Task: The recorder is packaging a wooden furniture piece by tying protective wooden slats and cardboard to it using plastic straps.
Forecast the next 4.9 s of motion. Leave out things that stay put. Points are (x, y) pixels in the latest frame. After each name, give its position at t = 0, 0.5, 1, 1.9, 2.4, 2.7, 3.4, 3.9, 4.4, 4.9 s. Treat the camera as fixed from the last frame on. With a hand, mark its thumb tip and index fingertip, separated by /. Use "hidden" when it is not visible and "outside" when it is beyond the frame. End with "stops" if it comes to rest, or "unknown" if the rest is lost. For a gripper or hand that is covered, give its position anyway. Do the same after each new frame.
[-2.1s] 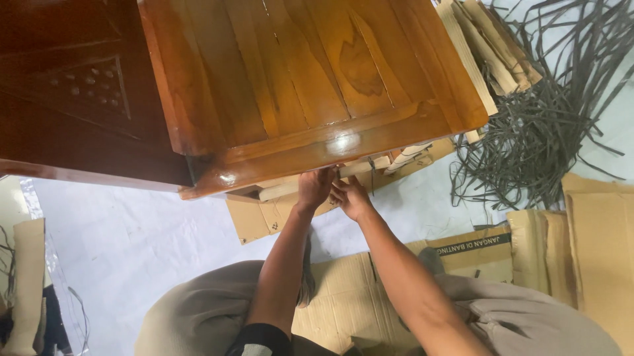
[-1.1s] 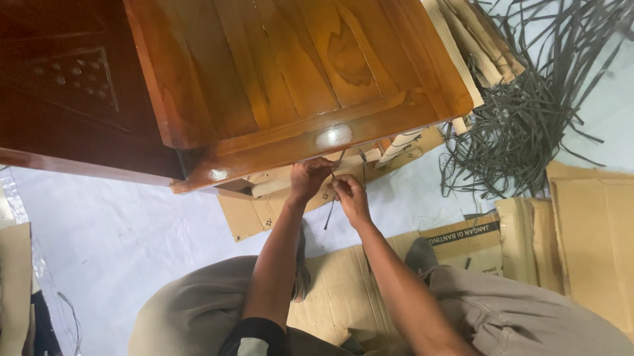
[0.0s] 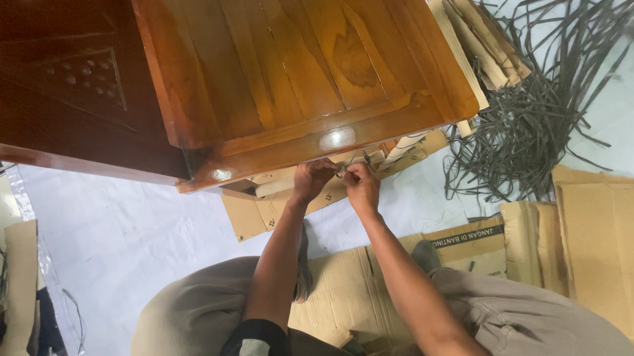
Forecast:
left hand: (341, 173)/(343, 170) (337, 169)/(336, 164) (337, 172)/(335, 169) (311, 162)/(320, 155) (334, 166)/(336, 171) (336, 166)/(336, 167) (335, 171)/(335, 166) (335, 169)/(332, 166) stops
right hand: (343, 174)/(347, 172) (339, 174)/(338, 171) (342, 168)/(346, 171) (346, 180)/(344, 175) (341, 171)/(339, 166) (334, 172)/(334, 171) (338, 170)/(341, 168) (337, 171)/(334, 168) stops

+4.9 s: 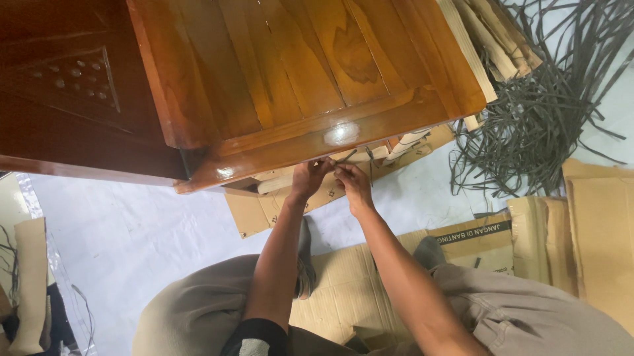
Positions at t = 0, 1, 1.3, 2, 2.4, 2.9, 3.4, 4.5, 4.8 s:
black plastic strap: hidden hidden hidden (457, 169) (456, 178) (404, 192) (363, 209) (318, 197) (311, 194)
left hand: (335, 165)/(333, 166) (328, 157)/(325, 160) (341, 170)/(330, 161) (384, 188)/(379, 175) (401, 218)/(409, 212) (385, 206)/(384, 202) (358, 223)/(359, 221) (303, 174)/(299, 162) (296, 168)/(296, 169)
right hand: (336, 170)/(336, 167) (347, 191)/(348, 190) (357, 195)/(358, 195) (442, 192)/(450, 186) (443, 197)/(446, 188) (384, 217)/(389, 213) (362, 209)/(361, 207) (317, 187)/(318, 183) (307, 179)/(309, 170)

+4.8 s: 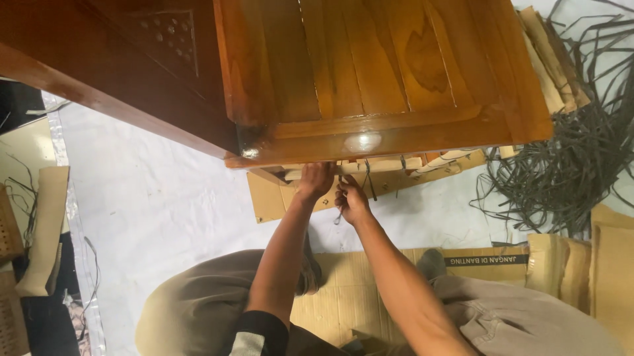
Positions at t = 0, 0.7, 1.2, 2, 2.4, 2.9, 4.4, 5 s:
black plastic strap: (341, 196) (342, 197) (344, 191) (343, 164) (341, 169) stops
left hand: (330, 168)/(329, 169) (338, 161)/(329, 167) (339, 166)/(338, 169) (339, 165)/(334, 172) (335, 169)/(333, 172) (334, 167)/(334, 171) (343, 178)/(345, 174) (344, 173)/(346, 170)
right hand: (340, 181)/(342, 172) (340, 186)/(341, 181) (345, 178)/(343, 180) (363, 148)/(350, 154) (347, 182)/(348, 174) (339, 178)/(340, 180) (349, 177)/(346, 176) (346, 176)/(344, 174)

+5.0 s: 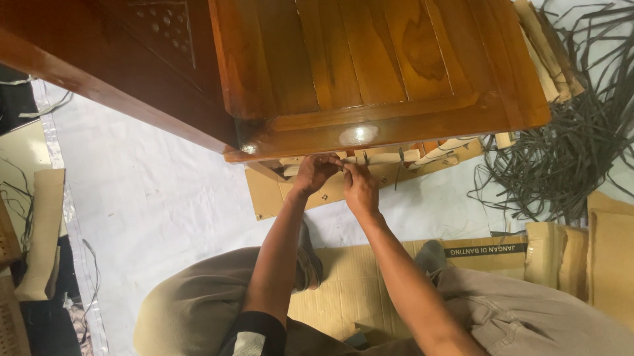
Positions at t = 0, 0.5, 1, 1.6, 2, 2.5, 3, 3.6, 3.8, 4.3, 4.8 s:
left hand: (342, 167)/(344, 164) (334, 174)/(341, 165) (340, 163)/(340, 163) (327, 148)/(330, 147) (324, 147)/(326, 151) (325, 148)/(331, 149) (328, 151)/(333, 155) (342, 160)/(343, 160) (344, 157)/(343, 159) (339, 169)/(342, 162) (338, 169)/(340, 163)

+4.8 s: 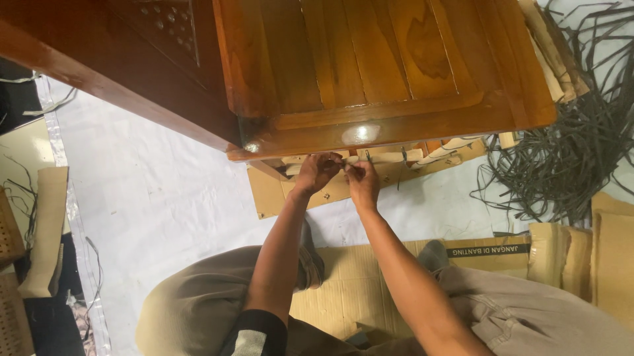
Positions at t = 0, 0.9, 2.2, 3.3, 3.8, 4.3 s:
right hand: (346, 167)/(352, 166) (341, 170)/(343, 165) (339, 170)/(340, 166) (341, 170)/(341, 165) (340, 171)/(341, 166) (343, 181)/(344, 180)

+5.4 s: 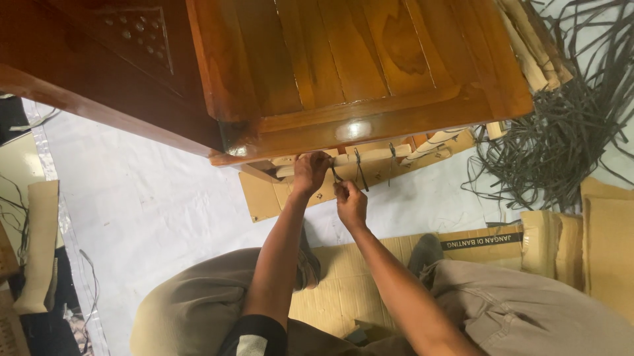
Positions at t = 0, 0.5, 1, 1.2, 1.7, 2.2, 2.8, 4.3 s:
black plastic strap: hidden hidden hidden (484, 173) (478, 179) (443, 194) (376, 211) (299, 198)
left hand: (332, 160)/(330, 159) (333, 163)/(329, 155) (411, 220)/(418, 215) (407, 238)/(414, 222) (409, 242)/(414, 224) (403, 225)/(404, 215) (372, 208)/(369, 207) (300, 165)/(293, 154)
right hand: (336, 186)/(337, 188) (357, 207)/(360, 209) (424, 204)/(424, 204) (455, 201)/(462, 198) (469, 197)/(473, 188) (428, 206)/(429, 193) (375, 222)/(379, 216) (302, 169)/(302, 167)

